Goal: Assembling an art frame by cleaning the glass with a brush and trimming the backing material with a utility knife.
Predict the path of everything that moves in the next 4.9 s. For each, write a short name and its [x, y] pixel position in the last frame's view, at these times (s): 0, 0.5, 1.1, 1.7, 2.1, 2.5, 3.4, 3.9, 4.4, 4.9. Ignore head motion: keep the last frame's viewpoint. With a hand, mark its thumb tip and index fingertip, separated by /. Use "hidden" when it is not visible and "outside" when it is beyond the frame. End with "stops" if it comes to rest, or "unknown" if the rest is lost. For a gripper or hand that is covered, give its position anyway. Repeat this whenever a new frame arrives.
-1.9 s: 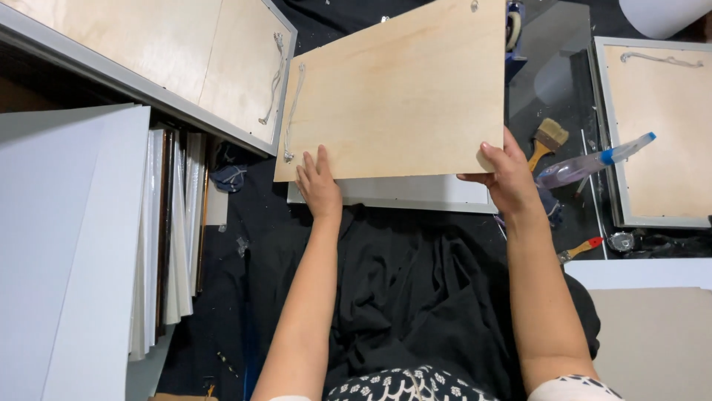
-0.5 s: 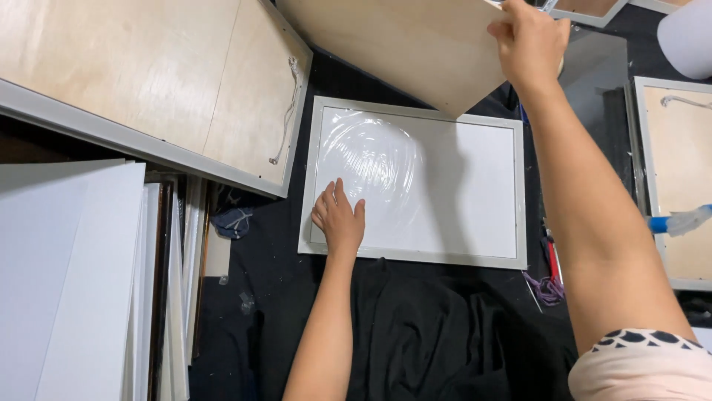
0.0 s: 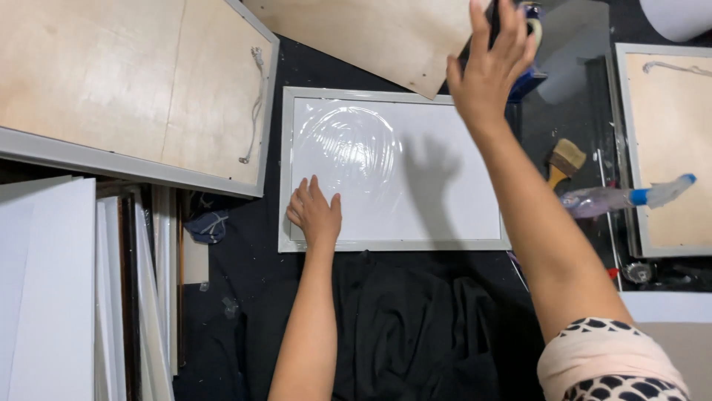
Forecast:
wide wooden brush with red tip: [562, 166] [562, 166] [571, 163] [528, 202] [418, 218] [303, 234] [483, 177] [334, 171] [477, 135] [348, 109]
left hand: [337, 196]/[314, 180] [303, 205]/[270, 205] [296, 213]/[278, 207] [302, 209]/[279, 206] [275, 206]/[258, 206] [257, 219]/[254, 216] [294, 203]/[268, 199] [295, 210]/[267, 199] [314, 211]/[266, 196] [311, 214]/[267, 198]
right hand: [452, 61]/[475, 14] [552, 218]/[550, 213] [538, 180]/[551, 180] [535, 210]/[544, 204] [432, 213]/[444, 214] [314, 214]/[317, 218] [482, 175]/[487, 176] [347, 158]/[352, 156] [487, 124]/[490, 128] [375, 103]/[378, 104]

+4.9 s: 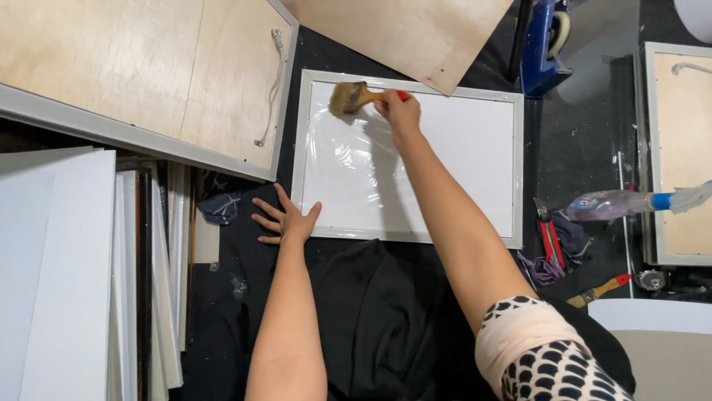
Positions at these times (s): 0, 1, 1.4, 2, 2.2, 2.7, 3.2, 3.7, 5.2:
wide wooden brush with red tip: [359, 97] [585, 185] [553, 210] [567, 212] [566, 214] [467, 192] [303, 222] [487, 230] [525, 161]
clear plastic film: [395, 162] [395, 162] [398, 166] [315, 160] [246, 162] [226, 187] stops
left hand: [316, 201]/[274, 184] [358, 206]/[335, 179] [457, 247]/[451, 221] [258, 168]/[257, 161] [187, 166]/[172, 158] [315, 211]/[313, 197] [259, 206]/[241, 206] [274, 204]/[266, 200] [291, 190]/[272, 186]
right hand: [387, 91]/[391, 93] [566, 215]/[564, 203] [522, 238]/[532, 227] [532, 235]/[547, 222] [536, 232]/[552, 217] [460, 201]/[465, 201] [310, 206]/[315, 208] [510, 211]/[512, 212] [532, 144]/[539, 149]

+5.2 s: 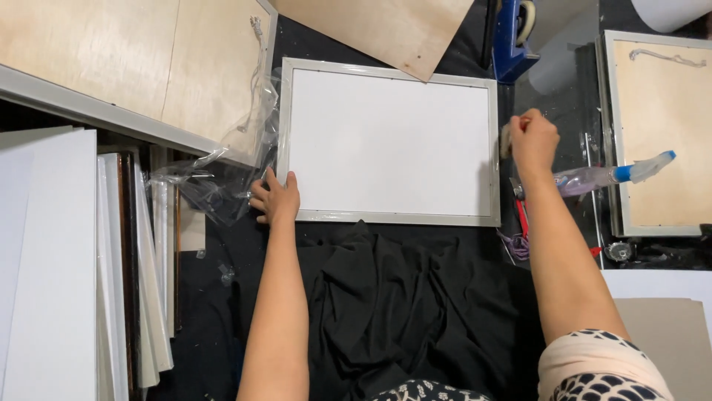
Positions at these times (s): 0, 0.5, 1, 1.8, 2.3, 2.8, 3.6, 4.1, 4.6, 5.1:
wide wooden brush with red tip: [508, 137] [302, 98] [375, 88] [499, 103] [510, 223] [479, 94] [308, 80] [312, 200] [428, 199] [519, 215]
left hand: [289, 172]/[269, 170] [286, 176]/[264, 172] [291, 176]/[263, 174] [295, 174]/[261, 171] [295, 171]/[264, 168] [291, 172]/[264, 173] [279, 169]/[264, 172] [266, 169]/[259, 169] [280, 174]/[274, 175] [284, 187]/[277, 167]
right hand: [514, 120]/[520, 125] [313, 82]/[318, 91] [411, 79]/[415, 87] [506, 98]/[511, 100] [522, 200]/[522, 201] [472, 109]/[471, 100] [328, 75]/[327, 76] [320, 183]/[321, 185] [444, 182]/[444, 181] [527, 203]/[527, 202]

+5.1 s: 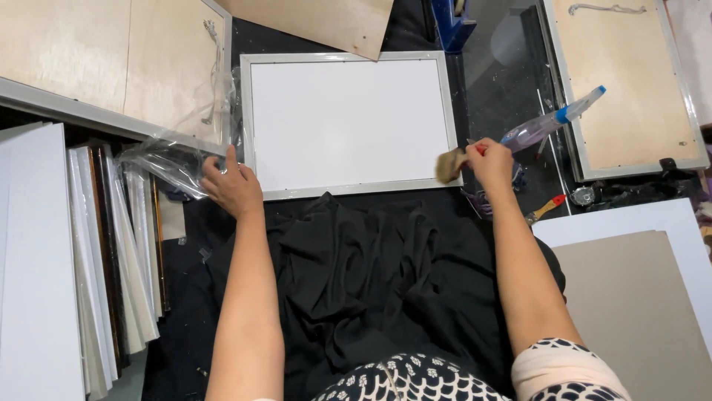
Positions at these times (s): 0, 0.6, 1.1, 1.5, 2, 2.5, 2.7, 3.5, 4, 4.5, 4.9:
wide wooden brush with red tip: [458, 162] [469, 154] [484, 136] stops
white backing sheet: [348, 123] [348, 123] [348, 123] [348, 123] [348, 123] [348, 123] [348, 123] [343, 120] [353, 115] [368, 126] [377, 144]
left hand: [240, 169]/[229, 151] [260, 172]/[261, 178] [390, 166]/[387, 156] [394, 183]/[390, 160] [386, 182]/[370, 155] [388, 186]/[371, 155] [387, 185]/[373, 156] [383, 184]/[372, 148] [377, 187]/[352, 142] [307, 184]/[279, 192] [305, 174]/[290, 176]
right hand: [468, 152]/[468, 152] [477, 155]/[477, 152] [458, 173]/[470, 158] [440, 159]/[451, 145] [442, 174]/[455, 145] [442, 171]/[455, 149] [438, 174]/[454, 147] [435, 168]/[447, 143] [446, 143]/[454, 135] [465, 151]/[468, 139] [477, 179]/[485, 157]

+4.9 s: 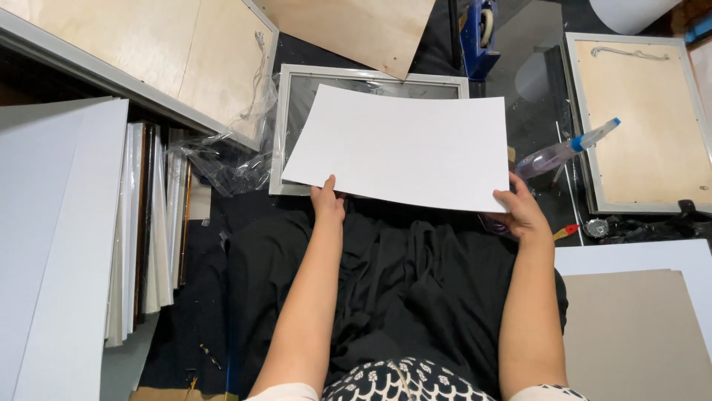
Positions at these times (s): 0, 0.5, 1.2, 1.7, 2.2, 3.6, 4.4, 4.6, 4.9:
white backing sheet: [403, 149] [384, 134] [282, 128] [7, 296] [97, 283] [135, 265] [141, 264] [122, 265] [125, 274]
stack of white sheets: [53, 247] [53, 247] [53, 247] [53, 247] [53, 247] [148, 273] [149, 273] [138, 268] [144, 274]
left hand: [333, 169]/[317, 171] [359, 158]/[350, 147] [243, 224]/[229, 202] outside outside outside/[6, 271] outside outside outside
right hand: [495, 191]/[504, 172] [474, 205]/[484, 196] [435, 157]/[442, 143] [151, 147]/[128, 126] [130, 156]/[112, 146] [120, 217]/[122, 178] [92, 160]/[88, 122] [61, 143]/[63, 113] [80, 152]/[111, 139]

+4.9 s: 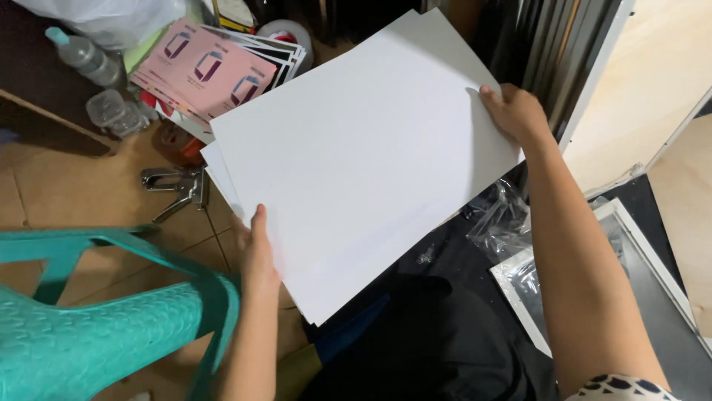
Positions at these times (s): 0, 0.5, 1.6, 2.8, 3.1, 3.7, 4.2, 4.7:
white backing sheet: [362, 167] [358, 164] [277, 119] [366, 141] [400, 103] stops
stack of white sheets: [358, 173] [357, 173] [277, 125] [367, 144] [399, 105] stops
left hand: [251, 213]/[243, 209] [256, 226]/[228, 208] [200, 232]/[150, 207] [270, 195]/[228, 182] [399, 215]/[364, 204] [598, 259]/[609, 240] [539, 232]/[521, 215] [562, 237]/[539, 225]
right hand: [487, 88]/[500, 97] [505, 90]/[520, 80] [515, 42]/[526, 29] [548, 98]/[570, 77] [598, 268]/[599, 259] outside outside outside

